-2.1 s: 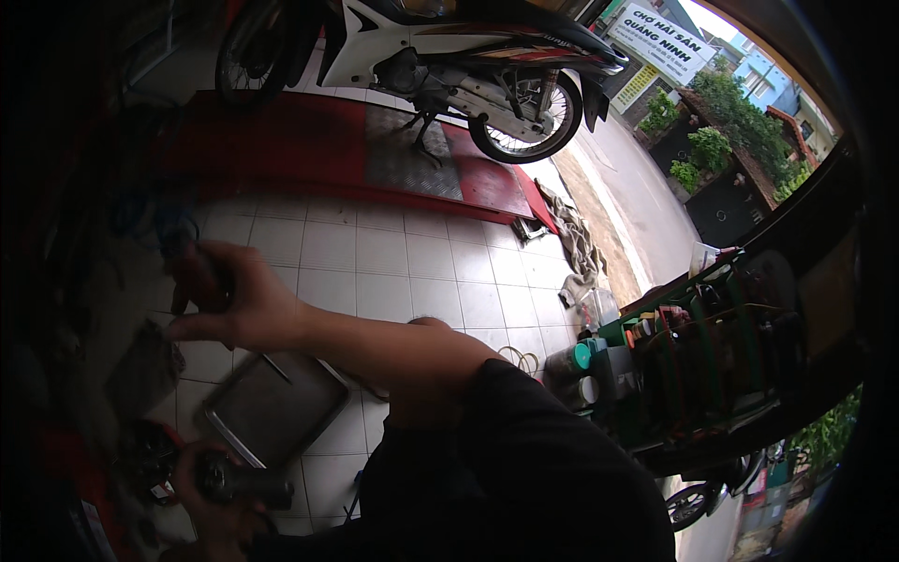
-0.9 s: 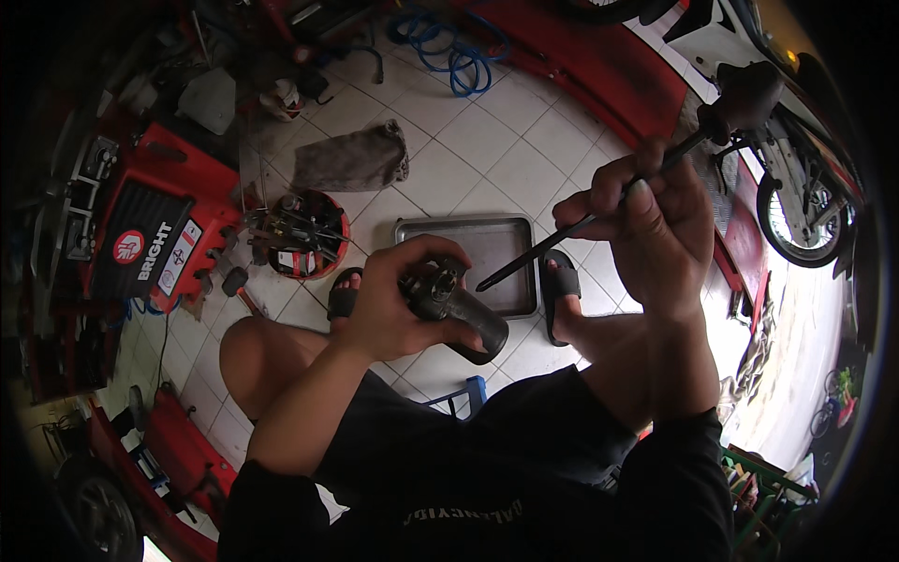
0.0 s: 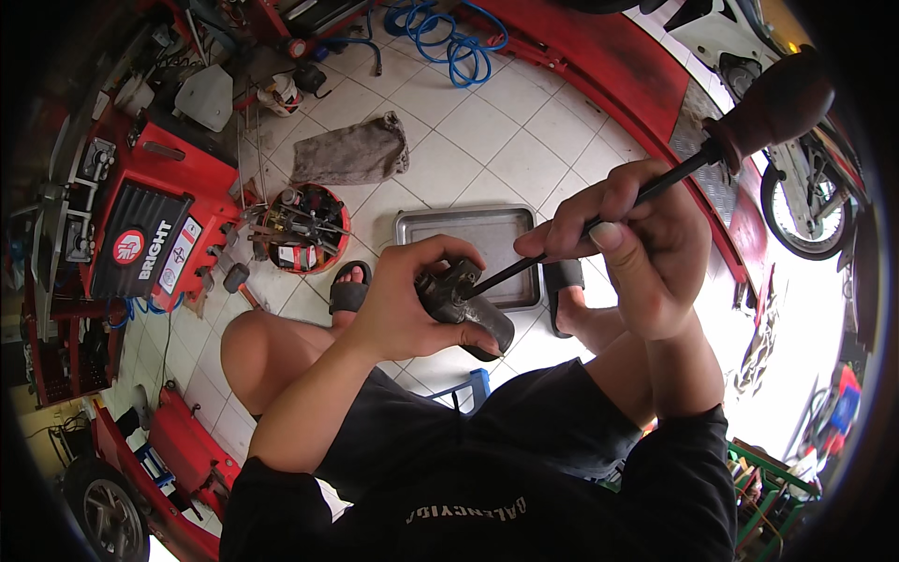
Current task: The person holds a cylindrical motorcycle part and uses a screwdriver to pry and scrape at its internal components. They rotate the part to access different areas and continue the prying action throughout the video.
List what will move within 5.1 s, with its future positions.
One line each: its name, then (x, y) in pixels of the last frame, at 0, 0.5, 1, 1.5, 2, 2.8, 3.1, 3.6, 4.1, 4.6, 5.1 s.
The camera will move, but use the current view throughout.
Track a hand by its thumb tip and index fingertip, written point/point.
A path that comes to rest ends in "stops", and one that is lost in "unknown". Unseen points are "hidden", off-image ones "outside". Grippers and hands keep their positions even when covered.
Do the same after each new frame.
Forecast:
long screwdriver with red handle: (649, 190) (648, 200) (644, 192) (652, 215) (669, 228) (656, 223) (657, 216) (658, 225) (661, 223) (664, 230) (659, 221)
right hand: (609, 223)/(616, 200) (588, 231)/(583, 166) (583, 230)/(559, 150) (548, 273)/(563, 242) (590, 255)/(605, 231) (574, 256)/(590, 231) (572, 252)/(588, 227) (571, 270)/(581, 216) (569, 278)/(560, 214) (576, 276)/(559, 234) (572, 258)/(563, 223)

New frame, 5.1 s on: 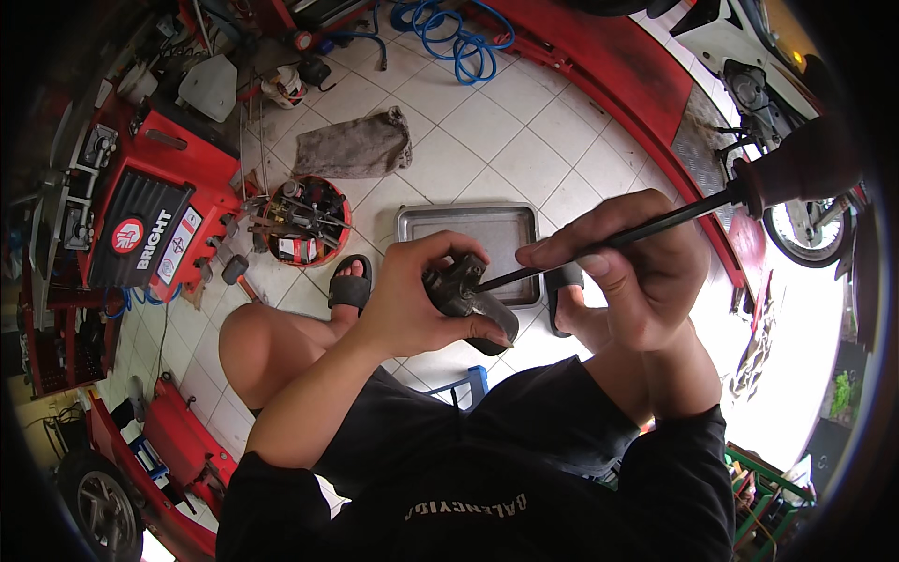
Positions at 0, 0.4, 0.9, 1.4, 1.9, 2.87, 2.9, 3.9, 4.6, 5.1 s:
long screwdriver with red handle: (669, 219) (675, 240) (672, 239) (672, 250) (664, 212) (660, 211) (662, 208) (669, 226) (684, 237) (685, 247)
dark cylindrical starter motor: (469, 302) (468, 300) (464, 300) (466, 297) (474, 303) (470, 307) (471, 306) (480, 305) (484, 334) (481, 325)
left hand: (497, 341)/(482, 261) (498, 339)/(480, 259) (497, 337)/(477, 259) (501, 335)/(478, 260) (509, 342)/(487, 268) (500, 343)/(482, 269) (501, 343)/(483, 268) (508, 339)/(497, 265) (499, 363)/(508, 285) (503, 358)/(500, 286)
right hand: (584, 253)/(576, 219) (558, 275)/(575, 248) (554, 271)/(575, 247) (562, 284)/(565, 251) (573, 263)/(557, 227) (554, 256)/(543, 193) (554, 262)/(541, 200) (612, 258)/(598, 241) (615, 262)/(606, 243) (587, 277)/(592, 263)

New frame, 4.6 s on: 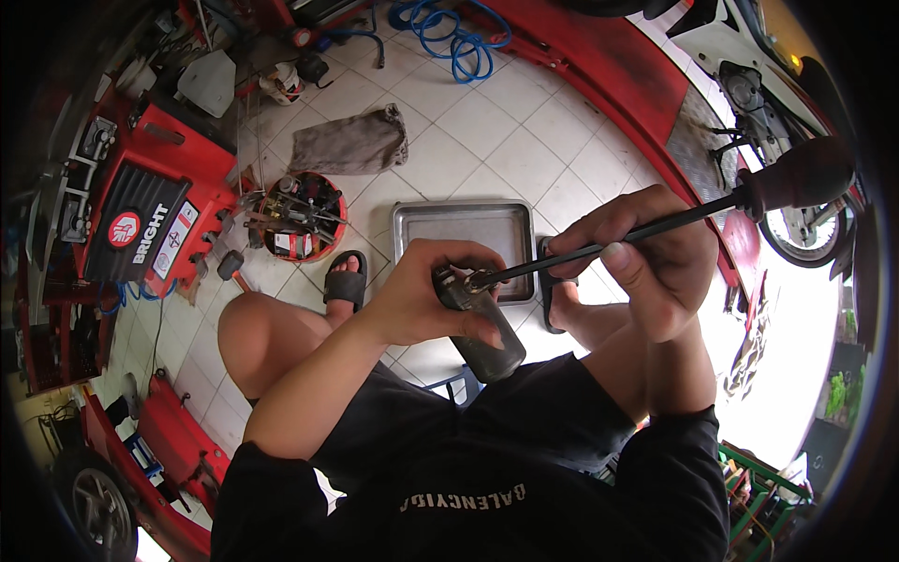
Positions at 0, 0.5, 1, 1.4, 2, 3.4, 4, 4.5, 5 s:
long screwdriver with red handle: (674, 221) (675, 230) (668, 216) (658, 194) (659, 201) (632, 221) (743, 316) (686, 296) (679, 284)
left hand: (494, 350)/(503, 274) (498, 347)/(495, 275) (499, 348)/(490, 279) (500, 346)/(486, 285) (501, 344)/(486, 280) (510, 344)/(497, 283) (513, 335)/(508, 268) (506, 328)/(491, 275) (499, 331)/(486, 282)
right hand: (607, 245)/(598, 228) (580, 261)/(585, 247) (595, 260)/(569, 188) (563, 264)/(543, 209) (576, 254)/(549, 218) (532, 290)/(523, 280) unknown

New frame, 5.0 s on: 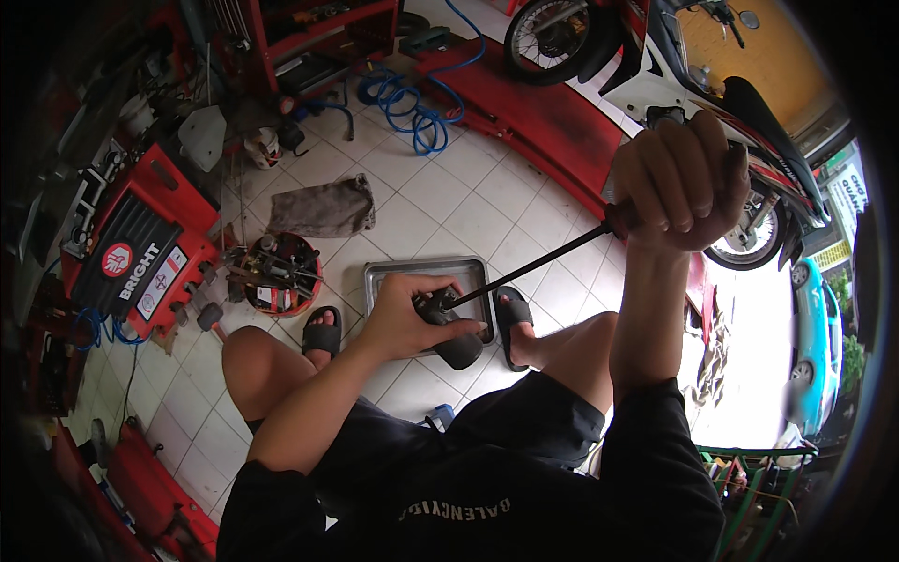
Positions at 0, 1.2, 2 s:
long screwdriver with red handle: (579, 242) (554, 147) (507, 240)
dark cylindrical starter motor: (448, 327) (372, 262) (388, 215)
left hand: (474, 333)/(461, 299) (370, 233)/(370, 228) (347, 179)/(388, 191)
right hand: (748, 157)/(724, 186) (565, 197)/(536, 157) (471, 287)/(470, 283)

